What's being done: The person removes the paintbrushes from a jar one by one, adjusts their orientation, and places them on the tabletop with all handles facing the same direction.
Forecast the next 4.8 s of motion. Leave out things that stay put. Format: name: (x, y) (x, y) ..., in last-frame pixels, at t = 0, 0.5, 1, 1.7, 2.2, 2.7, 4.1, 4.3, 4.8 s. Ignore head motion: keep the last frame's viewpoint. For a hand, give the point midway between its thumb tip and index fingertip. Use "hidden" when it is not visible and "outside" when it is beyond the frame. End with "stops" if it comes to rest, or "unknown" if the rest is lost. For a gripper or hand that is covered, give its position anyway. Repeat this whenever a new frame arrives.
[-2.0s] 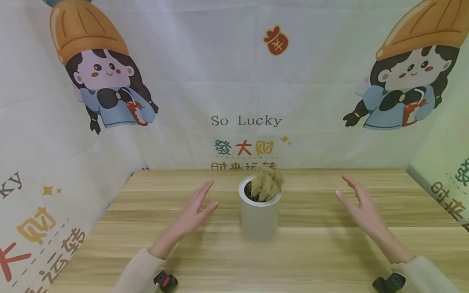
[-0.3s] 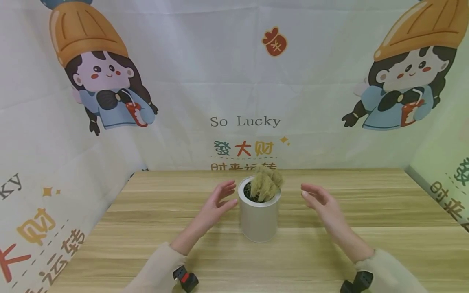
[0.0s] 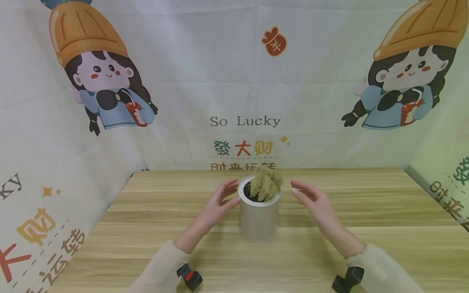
yellow-handled paintbrush: hidden hidden hidden (275, 178) (276, 176) (280, 174) (286, 162) (288, 159) (297, 152)
right hand: (283, 183) (272, 181) (270, 178) (270, 179) (272, 176) (281, 166) (293, 140) (296, 137) (305, 128)

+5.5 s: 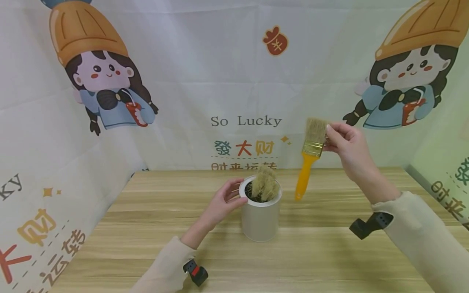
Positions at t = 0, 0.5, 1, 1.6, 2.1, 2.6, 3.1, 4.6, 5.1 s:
yellow-handled paintbrush: (309, 158) (310, 174) (309, 188) (305, 205) (301, 214) (300, 218) (299, 222) (296, 227) (298, 228)
right hand: (311, 130) (307, 140) (303, 153) (298, 167) (295, 176) (293, 183) (288, 187) (289, 196) (291, 196)

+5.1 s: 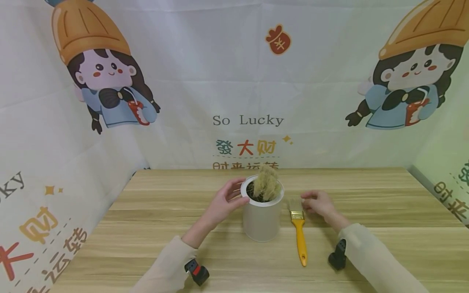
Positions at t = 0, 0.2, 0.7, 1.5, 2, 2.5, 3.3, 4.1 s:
right hand: (292, 196) (293, 196) (291, 180) (281, 170) (273, 170) (269, 169) stops

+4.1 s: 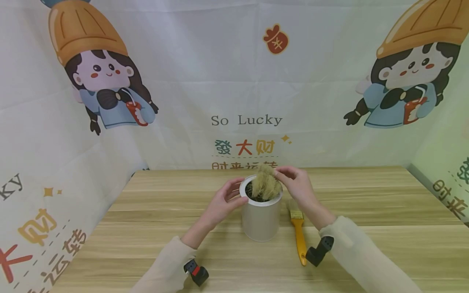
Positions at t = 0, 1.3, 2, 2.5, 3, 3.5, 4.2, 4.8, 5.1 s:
yellow-handled paintbrush: (272, 175) (274, 169) (276, 167) (283, 159) (297, 151) (306, 160) (313, 185) (321, 208) (320, 212)
right hand: (265, 169) (274, 155) (282, 146) (293, 136) (308, 130) (313, 136) (309, 154) (306, 172) (307, 177)

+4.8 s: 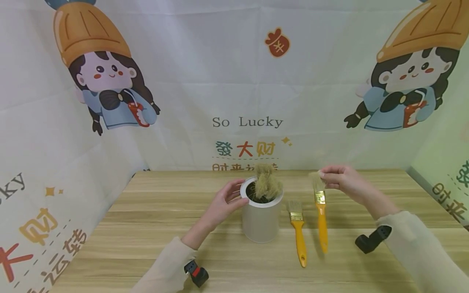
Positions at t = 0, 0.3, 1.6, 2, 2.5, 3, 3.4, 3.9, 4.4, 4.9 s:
yellow-handled paintbrush: (321, 209) (321, 214) (315, 227) stops
right hand: (307, 174) (307, 179) (300, 195) (301, 196) (302, 196) (302, 192) (300, 188) (293, 183) (286, 178) (277, 173)

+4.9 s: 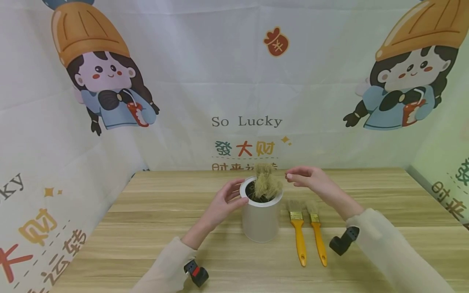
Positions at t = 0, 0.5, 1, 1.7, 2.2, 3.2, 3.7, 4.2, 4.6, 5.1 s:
yellow-handled paintbrush: hidden hidden hidden (261, 171) (259, 172) (265, 166) (271, 166) (278, 158) (289, 148) (304, 154)
right hand: (277, 172) (270, 167) (265, 166) (259, 164) (258, 165) (265, 151) (274, 142) (286, 130) (299, 122) (311, 125)

